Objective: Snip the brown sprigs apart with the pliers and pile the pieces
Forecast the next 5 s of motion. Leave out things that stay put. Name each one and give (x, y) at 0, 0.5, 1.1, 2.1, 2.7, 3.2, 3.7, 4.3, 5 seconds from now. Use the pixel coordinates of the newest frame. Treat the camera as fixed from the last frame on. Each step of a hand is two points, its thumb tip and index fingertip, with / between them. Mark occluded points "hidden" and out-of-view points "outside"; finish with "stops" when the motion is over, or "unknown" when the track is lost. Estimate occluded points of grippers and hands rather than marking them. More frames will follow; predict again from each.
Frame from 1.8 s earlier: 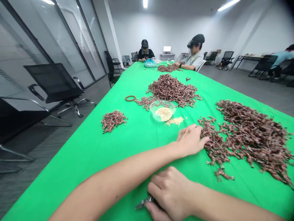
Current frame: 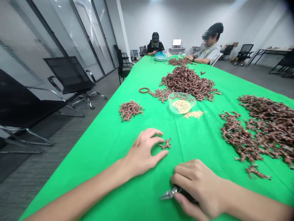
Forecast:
black-handled pliers: (178, 192) (191, 162) (190, 170) (185, 177) (188, 170) (188, 165) (189, 165) (188, 163) (186, 165)
brown sprig: (165, 145) (167, 162) (166, 168) (171, 164) (170, 160) (166, 159) (167, 160) (167, 161) (168, 165)
left hand: (166, 150)/(168, 144) (169, 168)/(168, 162) (172, 174)/(173, 168) (176, 175)/(172, 156) (172, 165)/(170, 163) (171, 166)/(165, 169) (169, 163)/(164, 168) (170, 167)/(161, 152) (172, 168)/(171, 162)
right hand: (176, 198)/(180, 196) (187, 168)/(183, 161) (183, 175)/(181, 169) (181, 179)/(175, 171) (185, 176)/(180, 164) (184, 164)/(186, 156) (183, 165)/(186, 158) (182, 163)/(184, 157) (183, 165)/(182, 160)

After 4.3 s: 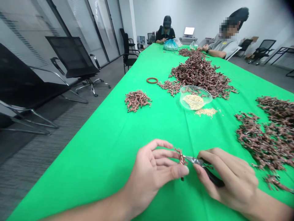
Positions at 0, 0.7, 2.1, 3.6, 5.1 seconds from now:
brown sprig: (182, 161) (184, 166) (171, 156) (177, 161) (174, 158)
left hand: (188, 169)/(174, 150) (191, 172)/(187, 163) (183, 165)/(176, 152) (189, 175)/(186, 151) (184, 168)/(182, 146)
right hand: (197, 164)/(199, 158) (198, 167)/(198, 162) (198, 167)/(195, 162) (193, 168)/(196, 160) (193, 163)/(193, 168)

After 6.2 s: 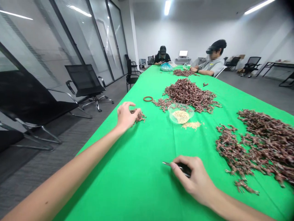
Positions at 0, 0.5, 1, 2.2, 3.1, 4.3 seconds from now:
black-handled pliers: (180, 168) (175, 174) hidden (177, 166) (179, 161) (173, 167)
brown sprig: hidden hidden hidden (160, 140) (154, 154) (156, 157)
left hand: (141, 110)/(138, 107) (214, 148)/(217, 138) (228, 151)/(230, 144) (159, 139)/(158, 142) (159, 157)/(153, 156) (158, 161)/(160, 158)
right hand: (171, 165)/(173, 173) (168, 178)/(171, 177) unknown

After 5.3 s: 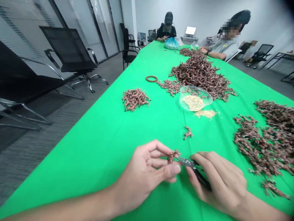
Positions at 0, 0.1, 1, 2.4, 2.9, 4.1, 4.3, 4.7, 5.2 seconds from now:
black-handled pliers: (194, 166) (194, 166) (199, 170) (194, 170) (203, 172) (192, 171) (191, 172) (197, 174) (200, 171)
brown sprig: (172, 157) (172, 157) (173, 161) (173, 162) (175, 165) stops
left hand: (183, 171)/(173, 159) (183, 171)/(173, 160) (184, 178)/(174, 163) (185, 174)/(180, 163) (185, 184)/(182, 166) (186, 183)/(181, 169) (186, 182)/(181, 171) (185, 182)/(185, 174) (183, 179)/(179, 167)
right hand: (189, 168)/(191, 158) (189, 168)/(191, 158) (190, 169)/(193, 183) (191, 169)/(194, 165) (193, 174)/(194, 179) (194, 174)/(195, 171) (196, 175)/(195, 173) (193, 174)/(190, 168) (193, 175)/(192, 173)

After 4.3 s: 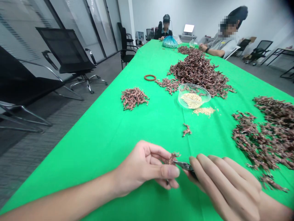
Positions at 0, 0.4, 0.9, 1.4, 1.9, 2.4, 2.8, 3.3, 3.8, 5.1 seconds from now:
black-handled pliers: (189, 168) (195, 170) (198, 166) (197, 167) (198, 169) (202, 163) (193, 166) (193, 167) (199, 166) (194, 173)
left hand: (183, 177)/(179, 167) (182, 177)/(183, 170) (181, 174)/(177, 163) (181, 172)/(176, 161) (182, 174)/(180, 163) (181, 170)/(180, 161) (181, 170)/(181, 162) (181, 170)/(180, 162) (179, 166)/(180, 158) (179, 174)/(181, 168)
right hand: (195, 170)/(193, 168) (191, 170)/(189, 164) (191, 170)/(190, 169) (192, 170)/(189, 163) (187, 172)/(190, 176) (194, 166)/(193, 160) (189, 168)/(192, 159) (189, 168)/(189, 160) (193, 168)/(191, 164) (184, 178)/(183, 182)

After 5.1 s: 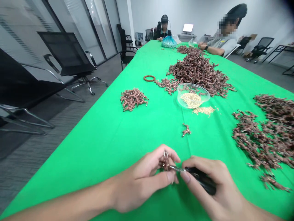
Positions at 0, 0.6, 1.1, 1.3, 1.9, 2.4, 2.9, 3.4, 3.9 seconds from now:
black-handled pliers: (193, 174) (193, 175) (192, 174) (197, 170) (201, 165) (192, 169) (194, 166) stops
brown sprig: (166, 163) (166, 165) (167, 164) (171, 160) (169, 155) (169, 159) (169, 155) stops
left hand: (178, 174)/(179, 168) (179, 177)/(182, 173) (179, 177)/(179, 164) (180, 177)/(176, 160) (176, 167)/(177, 161) (176, 169)/(175, 162) (176, 165)/(172, 162) (176, 165)/(173, 163) (177, 167)/(172, 164)
right hand: (183, 178)/(182, 182) (181, 180)/(182, 185) (182, 176)/(183, 183) (185, 173)/(187, 179) (189, 167)/(189, 170) (188, 172)/(185, 167) (190, 169)/(188, 161) (187, 167)/(187, 159) (186, 166)/(186, 159)

